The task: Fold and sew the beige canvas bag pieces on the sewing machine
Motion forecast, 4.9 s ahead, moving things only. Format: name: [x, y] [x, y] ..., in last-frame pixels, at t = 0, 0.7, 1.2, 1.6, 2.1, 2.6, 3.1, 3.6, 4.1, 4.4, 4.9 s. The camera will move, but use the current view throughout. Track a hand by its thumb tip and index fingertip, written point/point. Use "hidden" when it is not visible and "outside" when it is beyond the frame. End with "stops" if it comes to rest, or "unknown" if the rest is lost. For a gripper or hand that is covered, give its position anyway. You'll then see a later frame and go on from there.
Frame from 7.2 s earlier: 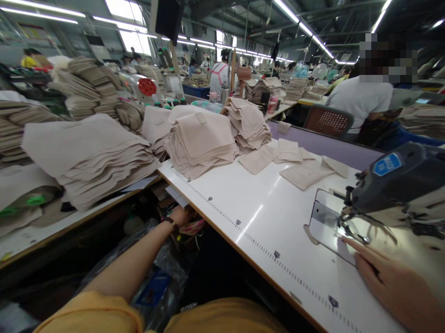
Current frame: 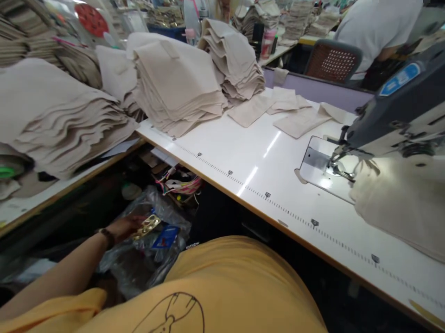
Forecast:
beige canvas bag piece: [403, 205] [403, 205] [403, 205] [403, 205] [413, 201] [433, 200] [424, 194] outside [346, 219] [305, 193] [298, 172]
left hand: [153, 216]/[151, 221] [161, 207]/[166, 210] unknown

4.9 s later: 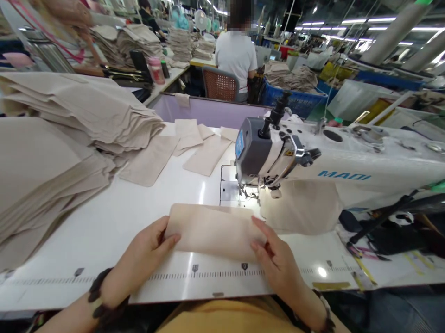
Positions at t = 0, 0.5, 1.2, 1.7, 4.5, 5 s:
beige canvas bag piece: [214, 231] [210, 228] [200, 235] [199, 237] [203, 236] [203, 240]
left hand: [182, 232]/[182, 225] [176, 243]/[181, 232] [164, 245]/[173, 237] [163, 244]/[170, 233] unknown
right hand: [255, 244]/[251, 219] [251, 236]/[242, 227] [244, 239]/[236, 228] [243, 238]/[237, 224] [247, 229]/[242, 217] [215, 248]/[210, 230]

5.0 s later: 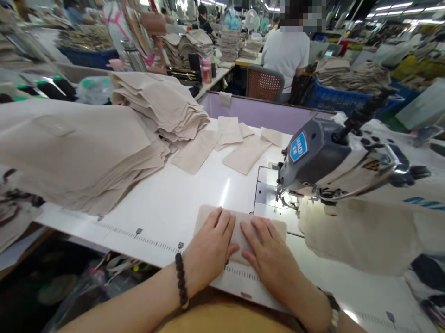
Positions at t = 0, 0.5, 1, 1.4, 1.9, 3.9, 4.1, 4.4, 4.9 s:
beige canvas bag piece: [238, 235] [233, 232] [236, 235] [263, 209] [265, 193] [262, 184] [262, 181] [262, 177] [259, 173]
left hand: [238, 242]/[236, 219] [229, 243]/[220, 209] [231, 252]/[236, 237] [260, 209]/[263, 194] [272, 204]/[271, 197] unknown
right hand: [246, 246]/[243, 227] [240, 253]/[238, 224] [241, 252]/[243, 220] [286, 240]/[274, 234] [288, 218]/[280, 214] [288, 220]/[279, 213] [290, 218]/[279, 208] stops

